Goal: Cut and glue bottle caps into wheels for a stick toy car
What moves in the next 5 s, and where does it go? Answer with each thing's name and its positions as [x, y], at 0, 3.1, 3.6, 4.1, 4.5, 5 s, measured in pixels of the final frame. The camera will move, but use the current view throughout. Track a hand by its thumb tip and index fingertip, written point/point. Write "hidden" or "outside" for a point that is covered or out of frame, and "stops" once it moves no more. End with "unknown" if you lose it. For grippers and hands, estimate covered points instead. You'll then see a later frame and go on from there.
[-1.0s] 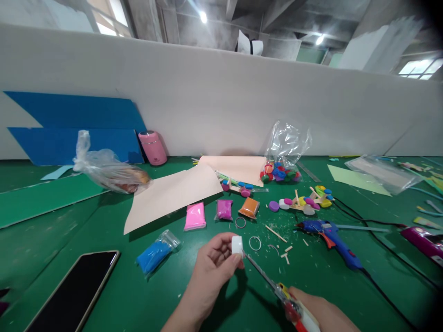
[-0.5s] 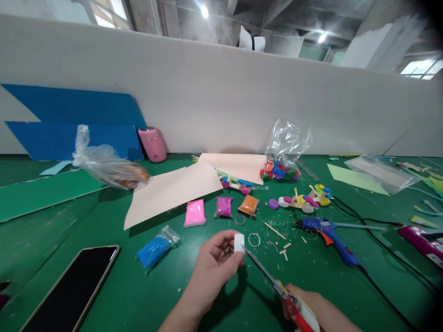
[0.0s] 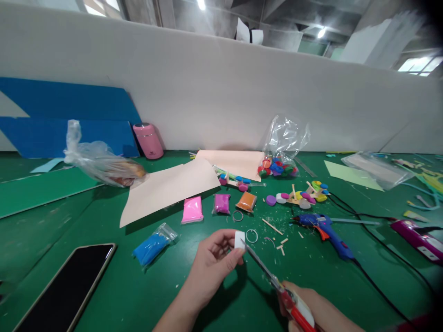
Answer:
white bottle cap: [239, 240] [236, 238] [236, 238] [235, 237] [229, 237] [228, 236]
left hand: [240, 245]/[239, 236] [236, 243]/[238, 225] [236, 245]/[236, 228] [233, 244]/[235, 229] [230, 241]/[230, 227] [230, 240]/[227, 225]

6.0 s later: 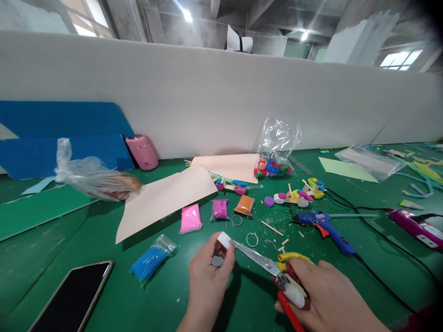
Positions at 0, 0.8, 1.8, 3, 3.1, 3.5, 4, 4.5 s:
red and yellow handled scissors: [281, 278] [282, 266] [283, 265] [285, 265] [285, 265] [283, 267] stops
right hand: [276, 294]/[286, 284] [279, 285]/[286, 273] [283, 283]/[290, 274] [285, 282]/[292, 276] [285, 281]/[291, 275] [281, 283]/[289, 274] [278, 287]/[287, 279] [279, 290]/[288, 281]

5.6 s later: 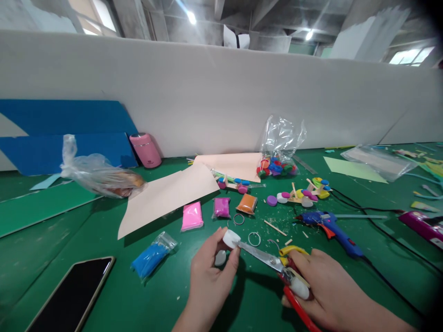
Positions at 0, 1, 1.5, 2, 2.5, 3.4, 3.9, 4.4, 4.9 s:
red and yellow handled scissors: [285, 272] [283, 273] [282, 272] [282, 272] [284, 274] [284, 277] [283, 279] [284, 281] [284, 283]
left hand: [231, 248]/[226, 228] [232, 241]/[229, 226] [234, 241]/[230, 226] [232, 242]/[229, 226] [234, 243]/[232, 228] [236, 244]/[236, 228] [235, 245]/[234, 227] [234, 244]/[233, 225] [231, 240]/[231, 224]
right hand: [280, 294]/[290, 282] [276, 296]/[288, 283] [275, 289]/[281, 277] [274, 289]/[281, 280] [275, 294]/[286, 285] [274, 298]/[285, 287] [273, 301]/[285, 291] [274, 305]/[285, 293] [274, 305]/[283, 294]

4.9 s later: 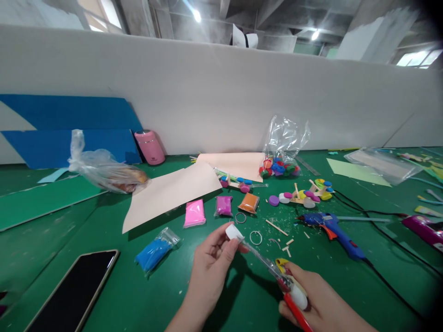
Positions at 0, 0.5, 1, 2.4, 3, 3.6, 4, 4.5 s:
right hand: [274, 302]/[283, 292] [275, 305]/[284, 293] [274, 306]/[283, 293] [273, 305]/[286, 293] [271, 296]/[285, 289] stops

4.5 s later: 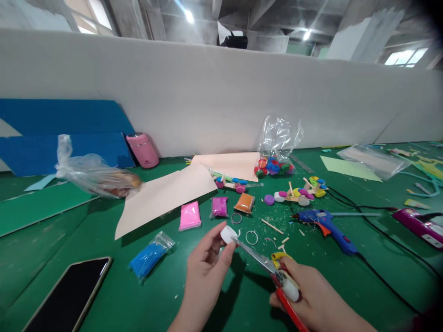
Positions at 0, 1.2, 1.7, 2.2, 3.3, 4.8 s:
left hand: [228, 240]/[223, 222] [232, 241]/[229, 226] stops

